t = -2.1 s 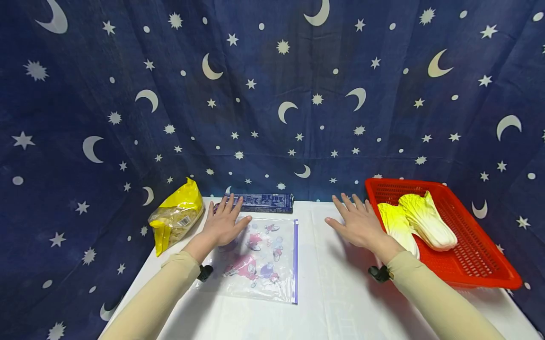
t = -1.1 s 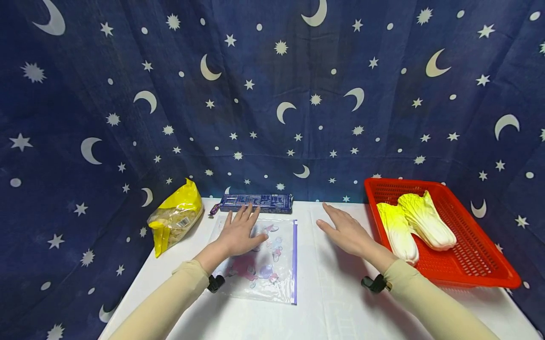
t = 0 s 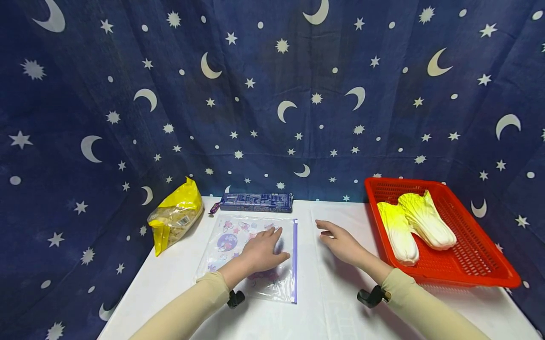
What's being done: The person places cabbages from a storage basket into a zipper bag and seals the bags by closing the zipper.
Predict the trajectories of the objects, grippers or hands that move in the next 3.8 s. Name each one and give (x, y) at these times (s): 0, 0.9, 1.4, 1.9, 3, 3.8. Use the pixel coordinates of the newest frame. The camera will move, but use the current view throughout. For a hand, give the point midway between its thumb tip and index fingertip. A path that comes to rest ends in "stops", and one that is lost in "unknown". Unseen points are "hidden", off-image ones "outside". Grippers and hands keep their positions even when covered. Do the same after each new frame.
clear printed zipper bag with purple seal: (244, 247) (244, 247) (252, 256) (249, 254) (245, 252) (252, 252)
left hand: (287, 242) (296, 253) (288, 249) (280, 248) (279, 248) (285, 253)
right hand: (320, 230) (318, 241) (317, 244) (310, 244) (293, 241) (299, 246)

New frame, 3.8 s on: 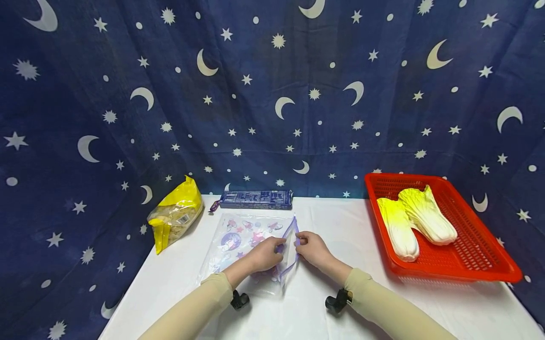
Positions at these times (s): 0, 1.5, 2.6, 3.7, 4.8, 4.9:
clear printed zipper bag with purple seal: (246, 251) (266, 252) (269, 252) (274, 252) stops
left hand: (284, 250) (277, 224) (277, 229) (281, 231) stops
right hand: (299, 244) (312, 240) (315, 239) stops

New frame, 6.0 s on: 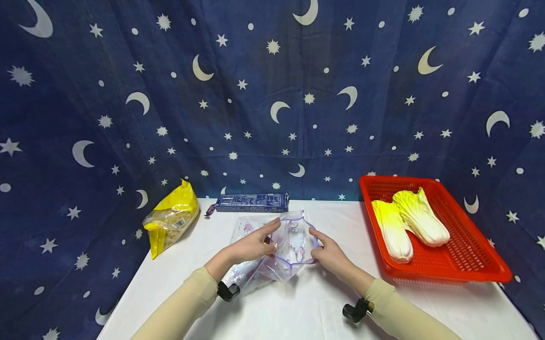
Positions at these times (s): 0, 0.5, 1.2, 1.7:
right hand: (314, 244) (315, 244) (316, 242) (329, 223)

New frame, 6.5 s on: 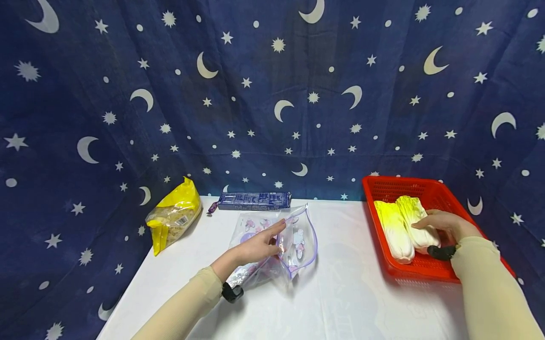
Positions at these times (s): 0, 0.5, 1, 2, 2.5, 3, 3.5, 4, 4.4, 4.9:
large leafy napa cabbage: (419, 223) (426, 206) (433, 187) (374, 189) (346, 200) (331, 205) (322, 216) (318, 222) (310, 229) (308, 231)
left hand: (287, 239) (287, 238) (287, 238) (289, 236) (291, 235) (294, 234) (294, 229) (293, 226) (292, 223) (295, 220)

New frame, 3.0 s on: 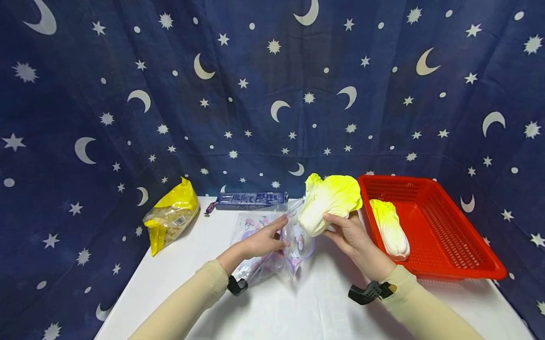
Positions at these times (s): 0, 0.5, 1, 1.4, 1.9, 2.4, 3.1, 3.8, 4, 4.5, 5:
large leafy napa cabbage: (327, 204) (318, 215) (314, 221) (307, 228) (304, 229) (301, 229) (298, 230) (298, 230) stops
left hand: (291, 233) (290, 227) (290, 225) (289, 222) (292, 218) (291, 216) (288, 214) (284, 212) stops
right hand: (334, 206) (324, 221) (322, 231) (316, 238) (312, 237) (306, 235) (302, 235) (304, 238) (301, 238) (297, 236) (297, 232)

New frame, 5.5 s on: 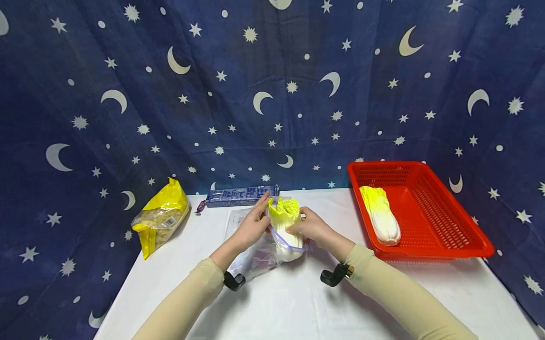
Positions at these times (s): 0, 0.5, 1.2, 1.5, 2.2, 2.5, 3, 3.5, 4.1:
clear printed zipper bag with purple seal: (261, 248) (265, 249) (267, 252) (267, 252) (266, 250) (266, 248) (268, 243) (275, 231) (279, 224)
large leafy napa cabbage: (287, 229) (289, 232) (290, 233) (289, 234) (285, 233) (282, 232) (279, 225) (282, 209) (280, 202)
left hand: (272, 208) (277, 206) (280, 214) (280, 215) (279, 215) (277, 214) (265, 208) (263, 198) (261, 188)
right hand: (292, 224) (290, 227) (292, 227) (295, 234) (298, 229) (303, 242) (305, 227) (308, 201) (307, 189)

